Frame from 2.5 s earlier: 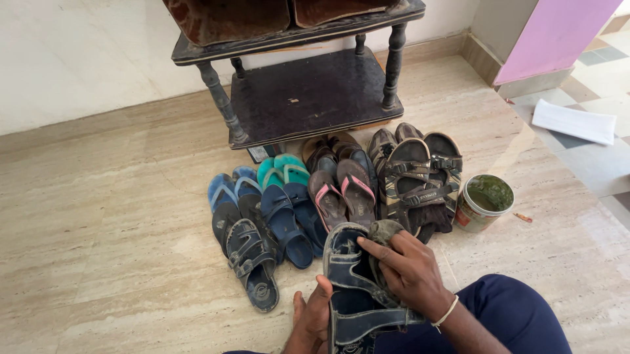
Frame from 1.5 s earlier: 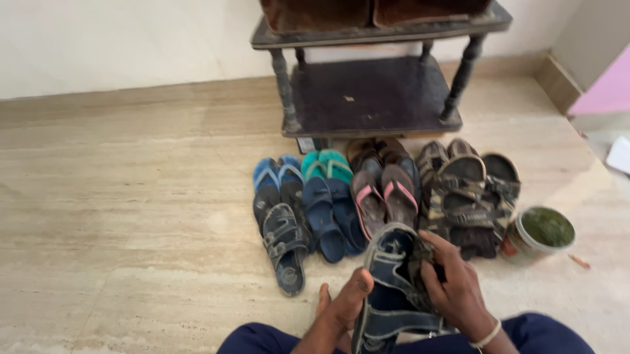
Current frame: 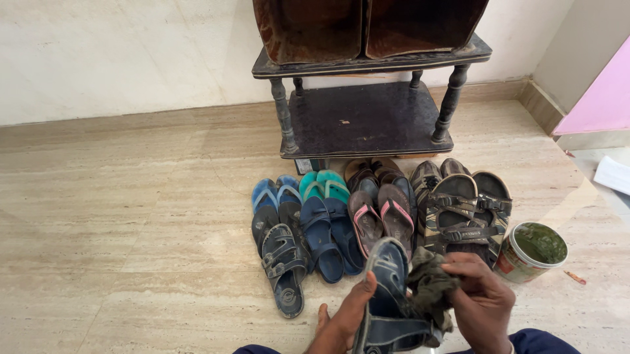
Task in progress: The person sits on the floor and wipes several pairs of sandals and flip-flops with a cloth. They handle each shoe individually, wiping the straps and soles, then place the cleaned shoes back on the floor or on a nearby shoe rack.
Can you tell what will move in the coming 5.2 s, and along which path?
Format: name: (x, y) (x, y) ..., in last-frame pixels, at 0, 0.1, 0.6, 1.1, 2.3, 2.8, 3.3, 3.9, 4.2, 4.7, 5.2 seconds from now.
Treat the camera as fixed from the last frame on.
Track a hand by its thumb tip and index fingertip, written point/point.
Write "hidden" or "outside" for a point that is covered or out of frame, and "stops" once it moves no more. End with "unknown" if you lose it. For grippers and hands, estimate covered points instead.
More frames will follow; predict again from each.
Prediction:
dark blue strapped sandal: (390, 310) (390, 313) (379, 310) (386, 312) (392, 308) (396, 313) (400, 314) (406, 320) (384, 331) outside outside
olive green cloth: (429, 283) (430, 289) (394, 280) (398, 280) (409, 274) (417, 280) (423, 275) (418, 267) (413, 292) (433, 334) (506, 339)
left hand: (368, 268)/(401, 284) (375, 272)/(401, 286) (362, 267)/(391, 270) (374, 276)/(394, 279) (401, 294)/(387, 253) (409, 305)/(395, 260) (408, 312)/(397, 263) (395, 324)/(397, 270) (368, 319)/(388, 273) outside/(394, 300) (344, 349)/(399, 317)
right hand: (445, 279)/(446, 266) (447, 278)/(451, 268) (392, 304)/(389, 261) (402, 294)/(394, 268) (411, 280)/(407, 262) (425, 271)/(424, 253) (428, 274)/(429, 250) (433, 276)/(427, 264) (423, 305)/(410, 290) (446, 343)/(428, 326) (558, 320)/(582, 308)

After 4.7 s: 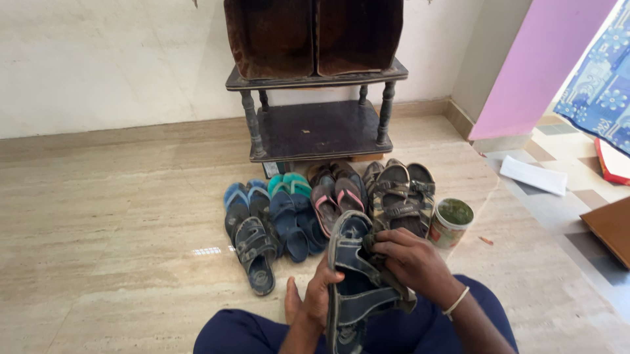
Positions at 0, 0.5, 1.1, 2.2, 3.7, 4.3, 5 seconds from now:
dark blue strapped sandal: (354, 285) (340, 271) (330, 257) (330, 233) (301, 254) (300, 246) (290, 242)
olive green cloth: (378, 256) (418, 238) (439, 293) (358, 309) (335, 297) (344, 290) (345, 283)
left hand: (339, 278)/(351, 243) (317, 262)/(354, 242) (300, 249)/(333, 234) (304, 237)/(330, 220) (289, 242)/(284, 241) (279, 239)/(270, 232) (268, 248)/(254, 237)
right hand: (388, 262)/(374, 249) (444, 218)/(454, 206) (453, 274)/(448, 263) (362, 293)/(349, 271) (314, 277)/(320, 262) (309, 266)/(315, 263) (302, 261)/(308, 258)

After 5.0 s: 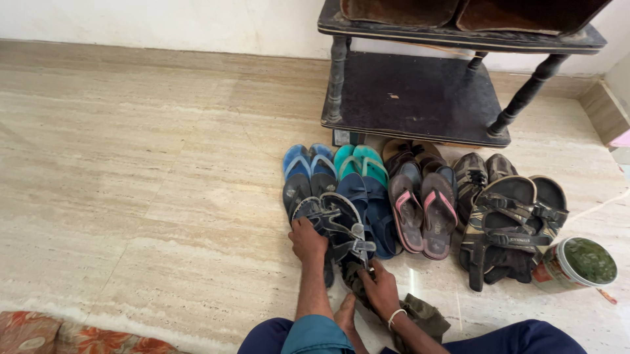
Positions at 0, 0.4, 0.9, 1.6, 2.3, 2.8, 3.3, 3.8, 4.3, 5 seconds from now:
dark blue strapped sandal: (348, 236) (340, 232) (338, 227) (321, 210) stops
dark blue strapped sandal: (311, 236) (300, 234) (306, 238) (291, 225) (291, 225) (291, 225) (291, 225) (291, 225) (291, 225) hidden
olive green cloth: (411, 315) (407, 316) (403, 313) (396, 290) outside outside (560, 205) (421, 65) (365, 112) (374, 122)
left hand: (322, 241)/(308, 224) (309, 235)/(289, 220) (303, 232)/(295, 221) (379, 277)/(388, 238) outside/(464, 353) outside (583, 189)/outside (392, 124)/(398, 114) (268, 152)/(264, 150) (332, 123)/(319, 108)
right hand: (362, 271)/(368, 267) (352, 265)/(359, 260) (346, 261)/(355, 259) (397, 242)/(397, 239) outside outside (523, 181)/(532, 140) (427, 77)/(425, 52) (349, 98)/(348, 80) (381, 90)/(384, 88)

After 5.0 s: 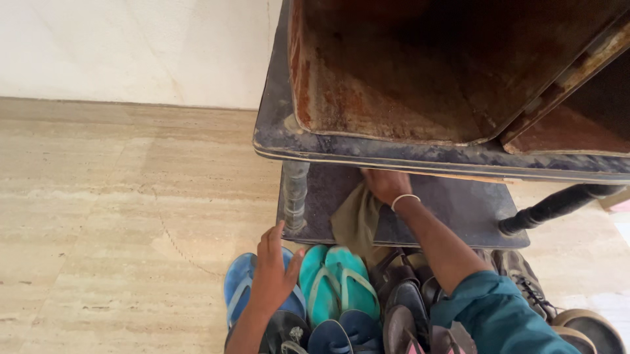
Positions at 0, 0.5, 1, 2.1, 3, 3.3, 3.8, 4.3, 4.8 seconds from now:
olive green cloth: (357, 214) (330, 209) (297, 170) hidden hidden hidden hidden hidden hidden
left hand: (304, 252)/(282, 224) (275, 234)/(275, 222) (277, 239)/(265, 223) (277, 243)/(266, 219) (265, 247)/(261, 224) (257, 246)/(257, 222) (250, 259)/(256, 237) (256, 260)/(255, 244) (270, 246)/(264, 226)
right hand: (364, 173)/(367, 166) (345, 207)/(340, 186) (304, 167)/(294, 148) (368, 111)/(373, 98) (442, 136)/(447, 127) (443, 135)/(446, 128) (444, 137)/(445, 131) (446, 143)/(446, 140) (418, 183)/(421, 175)

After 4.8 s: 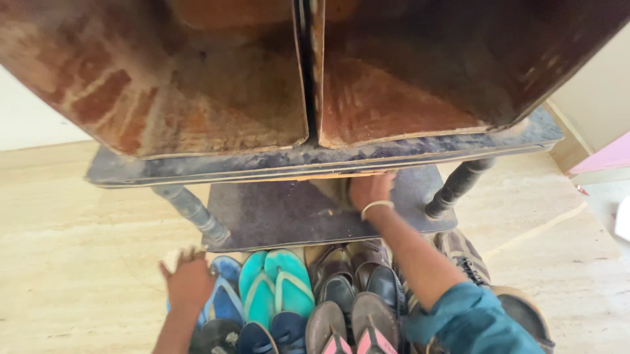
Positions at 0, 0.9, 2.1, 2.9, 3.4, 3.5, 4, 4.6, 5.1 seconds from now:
olive green cloth: hidden (405, 214) (438, 219) (416, 240) outside outside hidden hidden hidden
left hand: (210, 270)/(204, 250) outside/(290, 339) outside/(292, 335) outside/(297, 351) unknown
right hand: (358, 183)/(363, 175) (384, 245)/(397, 216) (447, 221)/(444, 194) (427, 248)/(431, 223) outside outside unknown

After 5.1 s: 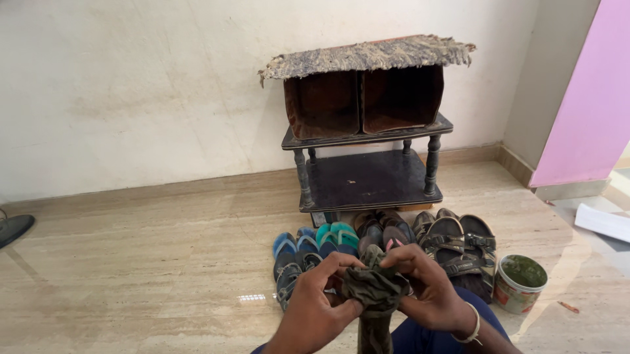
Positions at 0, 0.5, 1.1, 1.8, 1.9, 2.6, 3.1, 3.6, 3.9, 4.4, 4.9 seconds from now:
olive green cloth: (374, 290) (386, 217) (334, 131) (311, 123) (311, 124) (321, 141) (332, 122) (328, 120) (338, 121) (336, 148) (352, 135)
left hand: (363, 301)/(362, 268) (368, 230)/(368, 219) (325, 146)/(314, 135) (314, 146)/(303, 141) (312, 145)/(303, 142) (310, 146)/(304, 139) (312, 150)/(305, 141) (312, 150)/(305, 144) (309, 147)/(304, 141) (314, 147)/(304, 135) (350, 143)/(344, 129)
right hand: (387, 297)/(386, 265) (400, 223)/(379, 200) (331, 130)/(336, 123) (310, 125)/(313, 120) (311, 125)/(313, 120) (326, 139)/(317, 134) (339, 127)/(339, 128) (329, 129)/(327, 127) (339, 131)/(340, 132) (341, 137)/(332, 133) (355, 142)/(351, 126)

